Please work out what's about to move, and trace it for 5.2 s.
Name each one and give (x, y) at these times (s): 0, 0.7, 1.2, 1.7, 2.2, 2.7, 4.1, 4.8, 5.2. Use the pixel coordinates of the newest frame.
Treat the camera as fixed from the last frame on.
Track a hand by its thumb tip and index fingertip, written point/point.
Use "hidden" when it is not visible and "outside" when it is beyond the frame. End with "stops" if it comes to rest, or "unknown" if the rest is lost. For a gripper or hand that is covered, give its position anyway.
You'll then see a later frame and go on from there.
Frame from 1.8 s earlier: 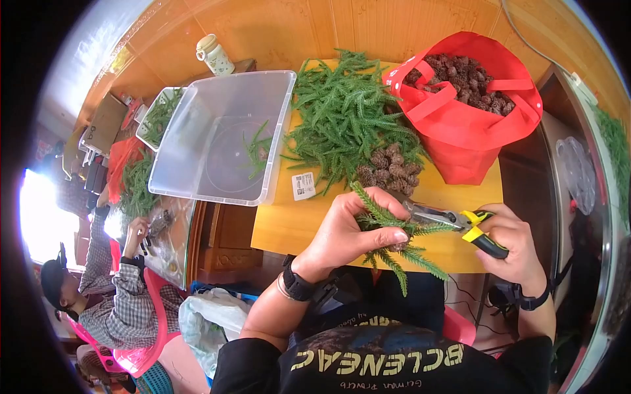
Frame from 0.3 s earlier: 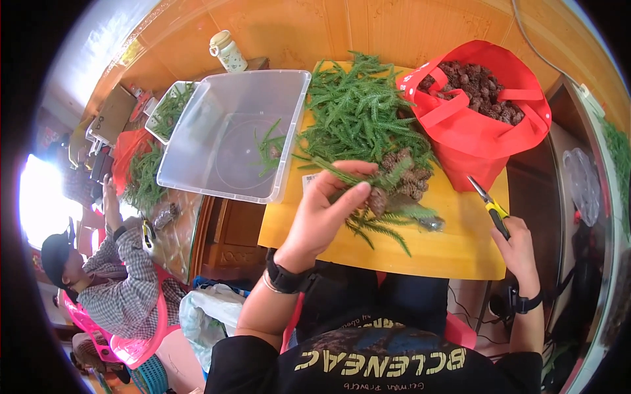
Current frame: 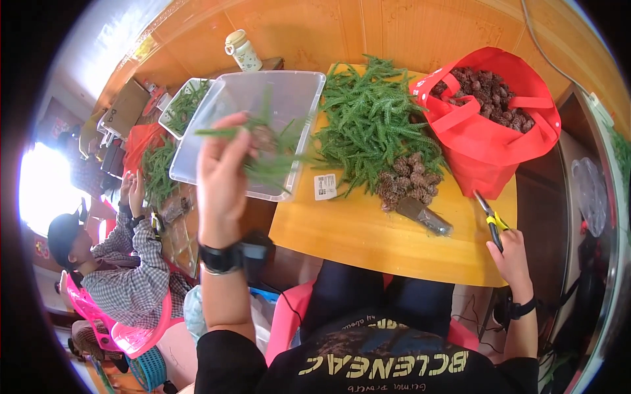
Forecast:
green pine sprig: hidden hidden (361, 168) (391, 201) (398, 215) (406, 207) (435, 228) (429, 219) (427, 221)
left hand: (244, 135)/(244, 116) (371, 185)/(371, 158) (361, 178)/(357, 150) (371, 199)/(379, 165) (387, 232)/(402, 190) (390, 205)/(394, 200) (407, 227)/(412, 183) (410, 218)/(419, 204) (410, 220)/(414, 208)
right hand: (491, 246)/(500, 241) (486, 252)/(494, 238) (454, 223)/(461, 213) (419, 201)/(414, 187) (423, 217)/(426, 183) (413, 226)/(452, 164) (441, 213)/(455, 207) (459, 207)/(457, 199) (408, 255)/(444, 199)

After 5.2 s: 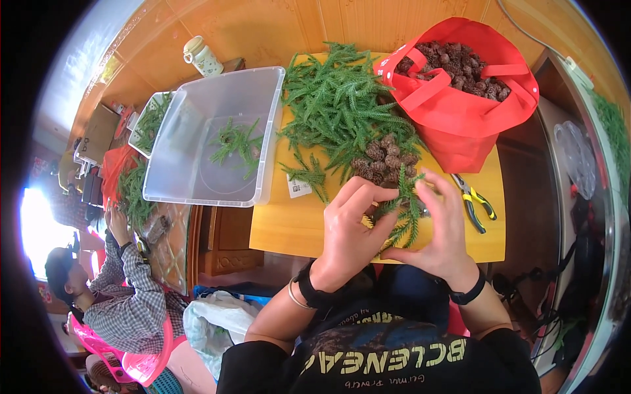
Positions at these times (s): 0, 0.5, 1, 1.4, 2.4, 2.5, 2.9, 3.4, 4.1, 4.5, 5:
green pine sprig: (405, 207) (405, 211) (405, 214) (404, 215) (402, 219) (402, 219) (403, 222) (411, 217) (413, 221) (408, 218) (400, 221)
left hand: (388, 207)/(390, 195) (395, 211)/(394, 201) (391, 212)/(389, 202) (394, 212)/(392, 186) (394, 219)/(408, 182) (396, 218)/(409, 187) (399, 218)/(397, 201) (395, 227)/(396, 221) (398, 235)/(398, 233) (392, 216)/(389, 201) (395, 222)/(396, 197)
right hand: (391, 244)/(421, 182) (398, 236)/(408, 186) (396, 236)/(410, 195) (396, 235)/(410, 194) (413, 220)/(416, 200) (416, 218)/(417, 202) (414, 218)/(421, 204) (421, 218)/(423, 187) (422, 228)/(426, 230) (421, 213)/(430, 184) (412, 210)/(419, 186)

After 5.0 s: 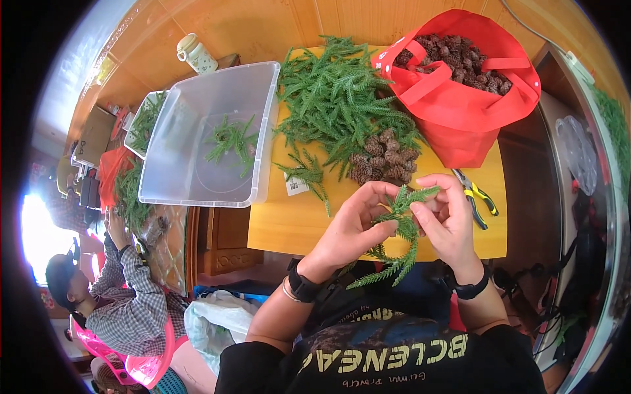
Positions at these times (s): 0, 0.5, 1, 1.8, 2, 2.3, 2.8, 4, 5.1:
green pine sprig: (401, 219) (367, 212) (350, 204) (325, 193) stops
small brown pine cone: hidden hidden hidden (366, 171) (364, 175) (357, 182) (354, 185) (366, 195) (367, 210)
left hand: (396, 221)/(397, 194) (364, 209)/(371, 201) (346, 204)/(343, 187) (366, 193)/(369, 183) (362, 193)/(362, 184) (354, 190)/(353, 176) (350, 195)/(347, 168) (347, 201)/(365, 178) (349, 216)/(370, 192)
right hand: (414, 208)/(420, 183) (420, 175)/(422, 167) (391, 192)/(392, 185) (387, 185)/(385, 182) (386, 183)/(385, 181) (379, 169)/(379, 166) (377, 152)/(376, 142) (399, 194)/(405, 189) (391, 206)/(394, 197)

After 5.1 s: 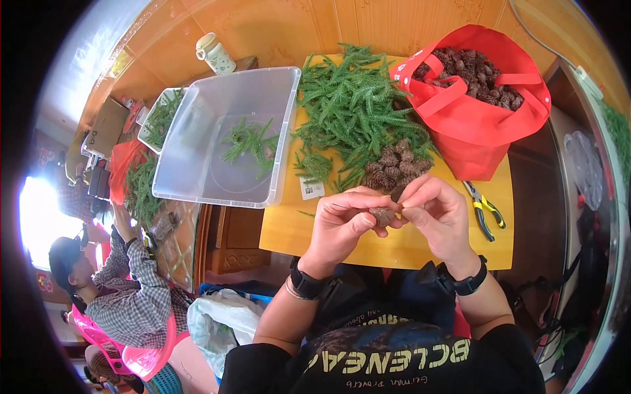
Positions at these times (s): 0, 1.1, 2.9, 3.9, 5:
small brown pine cone: (383, 217) (391, 249) (406, 247) (410, 240) (403, 217)
thin brown wire: (397, 210) hidden hidden (417, 238) (417, 219)
left hand: (366, 222)/(386, 200) (396, 252)/(401, 251) (402, 240)/(414, 242) (407, 243)/(410, 232) (404, 223)/(404, 206)
right hand: (405, 214)/(408, 206) (409, 281)/(387, 237) (417, 266)/(398, 224) (416, 246)/(424, 241) (477, 224)/(490, 192)

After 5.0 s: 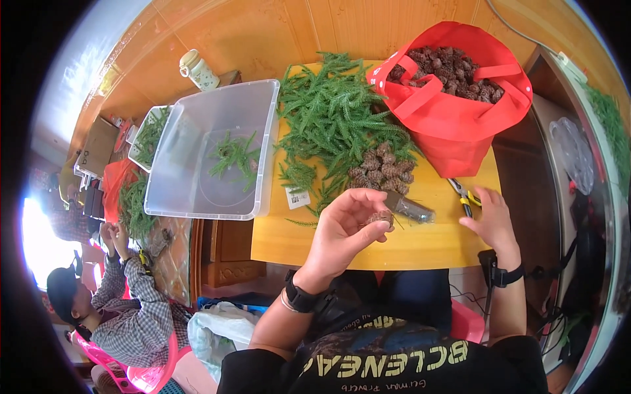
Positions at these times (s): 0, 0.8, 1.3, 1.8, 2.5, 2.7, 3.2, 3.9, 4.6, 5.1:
yellow and black pliers: (466, 198) (467, 226) (431, 232) (433, 234) (428, 234) (422, 232) (434, 231) (464, 211) stops
green pine sprig: (325, 200) (325, 200) (325, 200) (325, 200) (325, 200) (325, 200) (325, 200) (325, 200) (321, 200) (355, 215)
small brown pine cone: (382, 220) (367, 220) (374, 226) (377, 227) (376, 211) (378, 214) (382, 219) (386, 225) (407, 221) (403, 227)
thin brown wire: (396, 221) (387, 217) (381, 215) (384, 217) hidden hidden hidden hidden hidden (418, 203)
left hand: (384, 225)/(382, 209) (354, 206)/(368, 205) (360, 208)/(371, 210) (365, 210)/(372, 212) (384, 218)/(373, 209) (379, 214)/(377, 210) (371, 207)/(368, 204) (374, 221)/(376, 218) (345, 225)/(337, 198) (352, 236)/(339, 208)
right hand: (464, 220)/(475, 186) (474, 253)/(470, 247) (438, 266)/(451, 255) (436, 263)/(451, 253) (427, 261)/(440, 254) (429, 262)/(432, 256) (448, 262)/(441, 257) (466, 236)/(470, 222) (401, 229)/(399, 208) (409, 225)/(397, 207)

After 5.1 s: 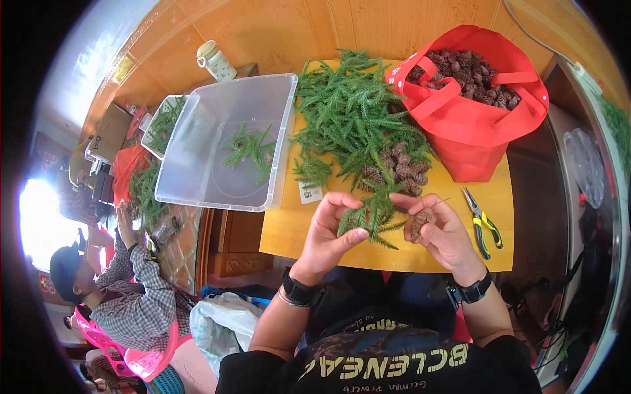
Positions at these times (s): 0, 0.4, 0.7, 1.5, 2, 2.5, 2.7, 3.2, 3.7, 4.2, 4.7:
green pine sprig: (376, 211) (391, 218) (392, 215) (400, 195) (403, 199) (396, 200) (393, 197) (395, 198) (397, 202) (394, 211) (390, 209)
small brown pine cone: (417, 228) (420, 222) (415, 222) (415, 237) (409, 241) (413, 238) (418, 249) (405, 235) (402, 242) (406, 246) (406, 238)
thin brown wire: (434, 205) (432, 210) (430, 212) (422, 219) (414, 225) (418, 222) (430, 228) (423, 230) (416, 231) (409, 233) (406, 225)
left hand: (366, 233)/(355, 204) (380, 251)/(375, 211) (384, 256)/(382, 195) (383, 209)/(382, 180) (376, 206)/(383, 183) (372, 213)/(366, 193) (372, 213)/(366, 197) (376, 223)/(372, 207) (363, 219)/(357, 200) (363, 209)/(374, 186) (371, 201)/(383, 187)
right hand: (423, 226)/(412, 207) (411, 233)/(408, 209) (405, 234)/(405, 212) (409, 247)/(406, 221) (395, 251)/(402, 226) (398, 250)/(406, 223) (401, 263)/(408, 231) (393, 247)/(398, 220) (393, 250)/(395, 221) (396, 254)/(402, 227) (396, 247)/(402, 224)

